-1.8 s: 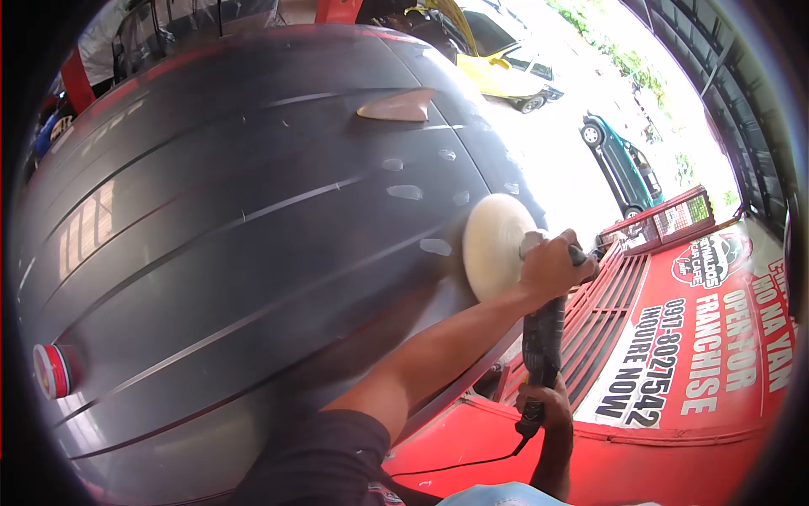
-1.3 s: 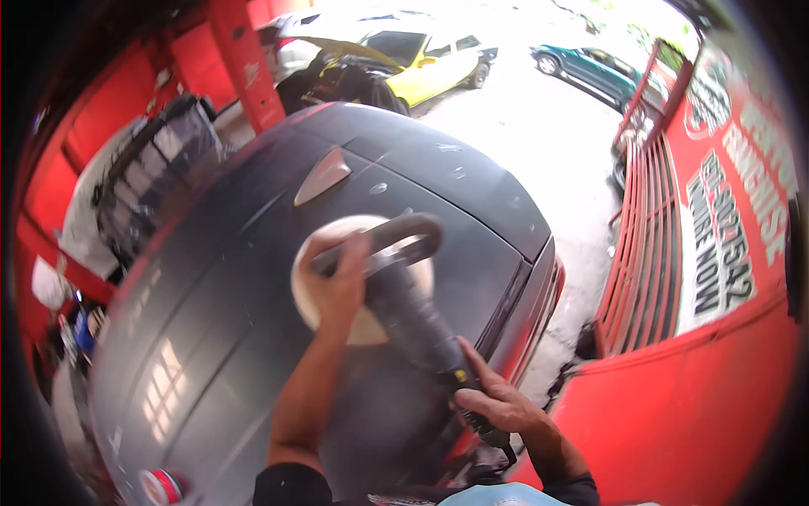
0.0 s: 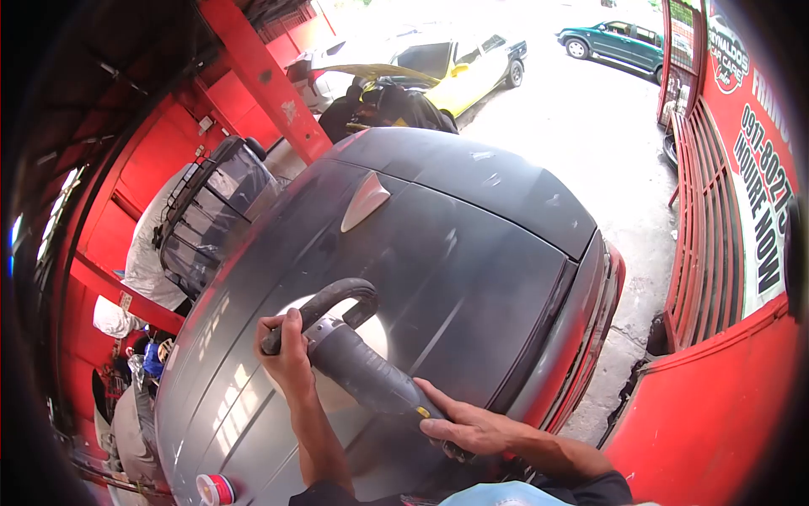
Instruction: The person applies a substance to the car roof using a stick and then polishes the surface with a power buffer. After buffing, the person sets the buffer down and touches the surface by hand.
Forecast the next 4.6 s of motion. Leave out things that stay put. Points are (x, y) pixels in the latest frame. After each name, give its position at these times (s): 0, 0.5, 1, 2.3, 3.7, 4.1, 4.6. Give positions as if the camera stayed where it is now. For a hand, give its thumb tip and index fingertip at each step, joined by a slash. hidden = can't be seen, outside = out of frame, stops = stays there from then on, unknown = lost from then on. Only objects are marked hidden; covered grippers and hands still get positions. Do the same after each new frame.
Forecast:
black power buffer with cream pad: (348, 358) (422, 335) (449, 332) (468, 199) (299, 367) (353, 275) (432, 239)
left hand: (289, 303)/(290, 322) (369, 279)/(372, 296) (404, 271)/(405, 284) (487, 382)/(490, 374) (237, 326)/(249, 326) (305, 214)/(315, 224) (389, 168)/(392, 180)
right hand: (423, 419)/(423, 380) (491, 395)/(499, 367) (494, 429)/(519, 359) (505, 252)/(512, 235) (340, 430)/(360, 373) (382, 340)/(403, 297) (454, 304)/(476, 266)

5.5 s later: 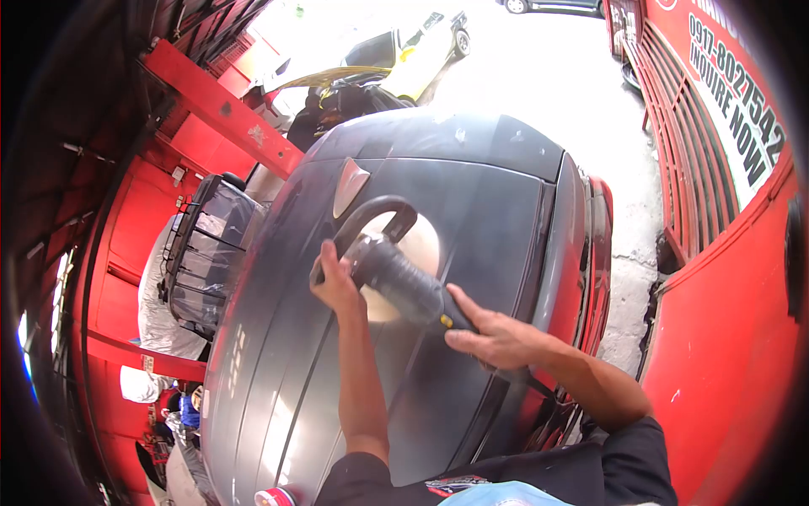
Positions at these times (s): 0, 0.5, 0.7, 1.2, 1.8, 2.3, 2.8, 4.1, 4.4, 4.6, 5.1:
black power buffer with cream pad: (393, 276) (412, 183) (415, 167) (397, 197) (367, 301) (416, 200) (461, 168) (434, 234) (451, 197) (468, 192) (520, 198)
left hand: (323, 240)/(337, 256) (351, 148)/(357, 161) (358, 133)/(366, 141) (335, 176)/(345, 173) (290, 284)/(308, 298) (361, 152)/(368, 159) (414, 111)/(418, 127) (372, 183)/(371, 188) (402, 135)/(401, 141) (429, 123)/(428, 129) (505, 119)/(500, 125)
right hand: (452, 335)/(461, 284) (447, 229)/(460, 186) (447, 215)/(461, 171) (443, 250)/(452, 199) (432, 355)/(429, 300) (456, 245)/(469, 216) (492, 200)/(502, 174) (487, 305)/(495, 265) (488, 255)/(498, 227) (501, 254)/(513, 226) (553, 251)/(547, 244)

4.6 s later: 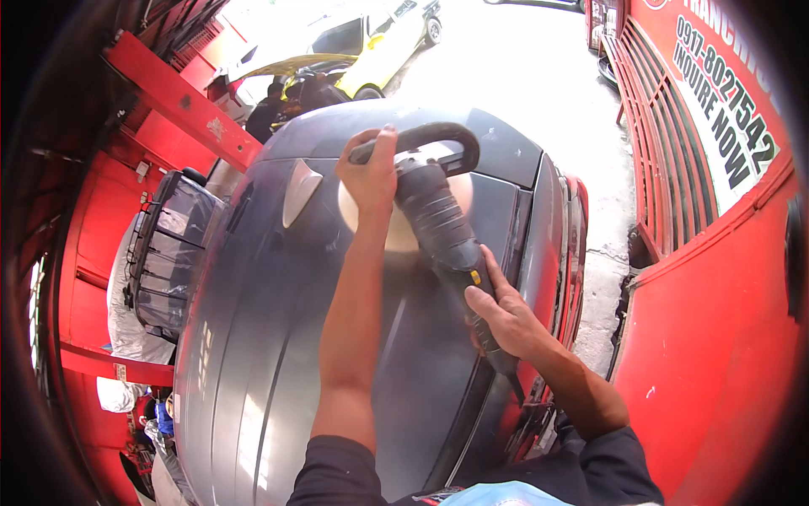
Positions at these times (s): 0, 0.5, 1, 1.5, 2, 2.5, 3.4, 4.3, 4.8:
black power buffer with cream pad: (431, 210) (494, 218) (474, 317) (457, 408) (503, 283) (487, 209) (418, 431) (540, 201) (466, 285)
left hand: (385, 124)/(384, 130) (481, 121)/(473, 128) (451, 263)/(447, 260) (435, 407)/(431, 394) (487, 208)/(480, 210) (457, 128)/(456, 134) (347, 425)/(358, 417) (529, 117)/(523, 123) (397, 229)/(400, 225)
right hand: (470, 289)/(484, 248) (531, 281)/(523, 267) (508, 414)/(519, 351) (519, 481)/(515, 421) (535, 387)/(534, 324) (530, 304)/(523, 261) (499, 488)/(488, 431) (571, 290)/(565, 257) (523, 375)/(522, 313)

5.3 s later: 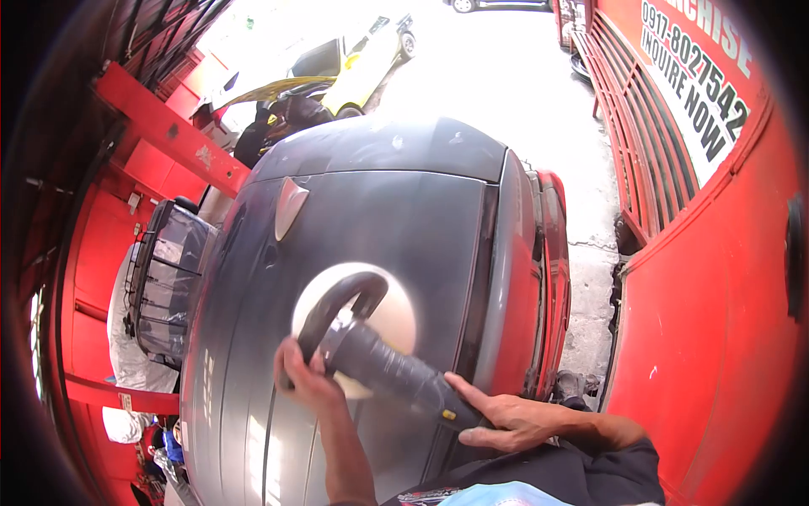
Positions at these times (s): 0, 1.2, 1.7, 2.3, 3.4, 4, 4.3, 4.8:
black power buffer with cream pad: (372, 359) (420, 282) (396, 400) (449, 295) (441, 367) (460, 216) (447, 191) (387, 346)
left hand: (293, 340)/(300, 335) (349, 240)/(352, 235) (308, 389)/(316, 381) (409, 231)/(405, 230) (411, 362)/(396, 348) (424, 146)/(424, 151) (403, 128)/(405, 132) (307, 316)/(314, 310)
right hand: (464, 434)/(457, 372) (485, 370)/(490, 313) (482, 464)/(473, 409) (500, 389)/(505, 337) (514, 448)/(510, 395) (513, 287)/(513, 250) (500, 247)/(500, 208) (469, 418)/(472, 354)

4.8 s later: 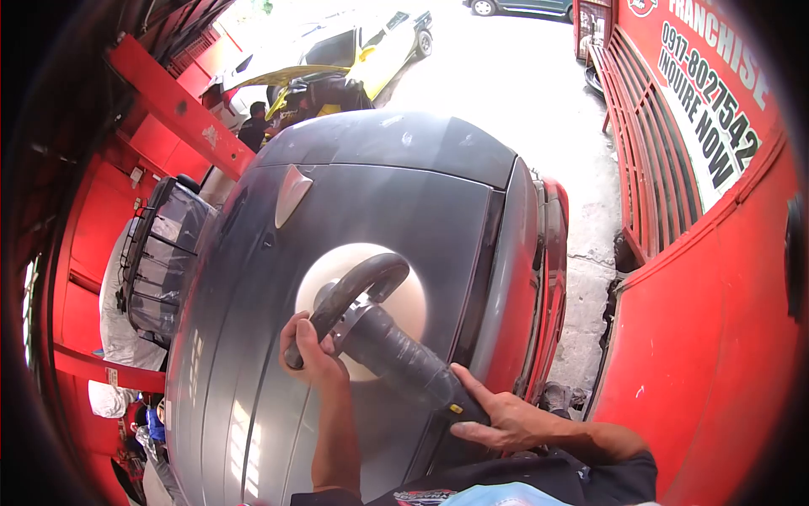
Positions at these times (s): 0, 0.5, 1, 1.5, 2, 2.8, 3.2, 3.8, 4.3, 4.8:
black power buffer with cream pad: (382, 347) (428, 233) (457, 149) (400, 117) (360, 124) (354, 129) (417, 125) (395, 127) (373, 111) (391, 126)
left hand: (303, 310)/(310, 304) (302, 285)/(283, 287) (313, 290)/(300, 290) (322, 291)/(307, 287) (321, 291)/(308, 286) (320, 289)/(309, 283) (320, 287)/(310, 282) (323, 287)/(312, 281) stops
right hand: (458, 425)/(465, 361) (469, 348)/(484, 270) (484, 221)/(488, 181) (426, 156)/(427, 141) (385, 149)/(391, 148) (374, 160)/(379, 146) (441, 163)/(445, 163) (415, 162)/(419, 159) (394, 134)/(399, 135) (402, 169)/(412, 155)

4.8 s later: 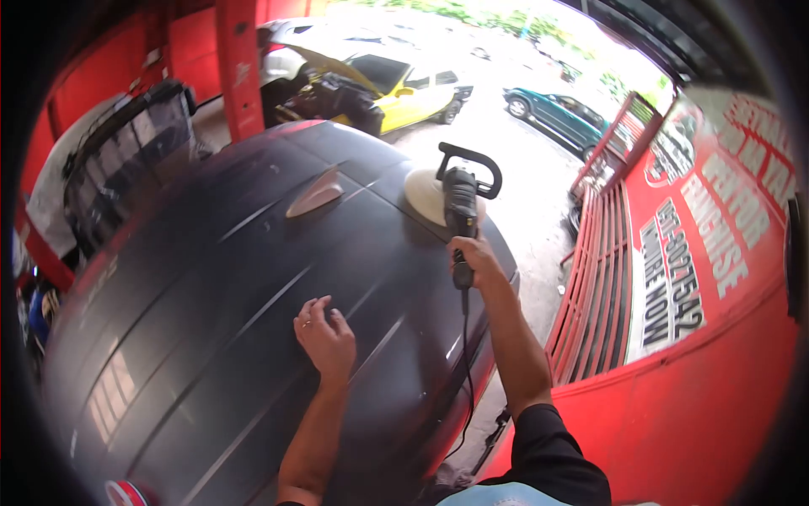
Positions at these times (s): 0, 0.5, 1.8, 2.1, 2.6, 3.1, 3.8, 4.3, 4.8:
black power buffer with cream pad: (459, 200) (504, 244) (462, 215) (430, 195) (413, 177) (489, 231) (429, 198) (417, 171) (438, 174)
right hand: (450, 241)/(458, 231) (485, 295)/(500, 271) (457, 275)/(468, 251) (431, 253)/(443, 224) (412, 222)/(423, 201) (486, 275)/(491, 265) (434, 246)/(442, 230) (430, 201)/(433, 204) (415, 197)/(436, 185)

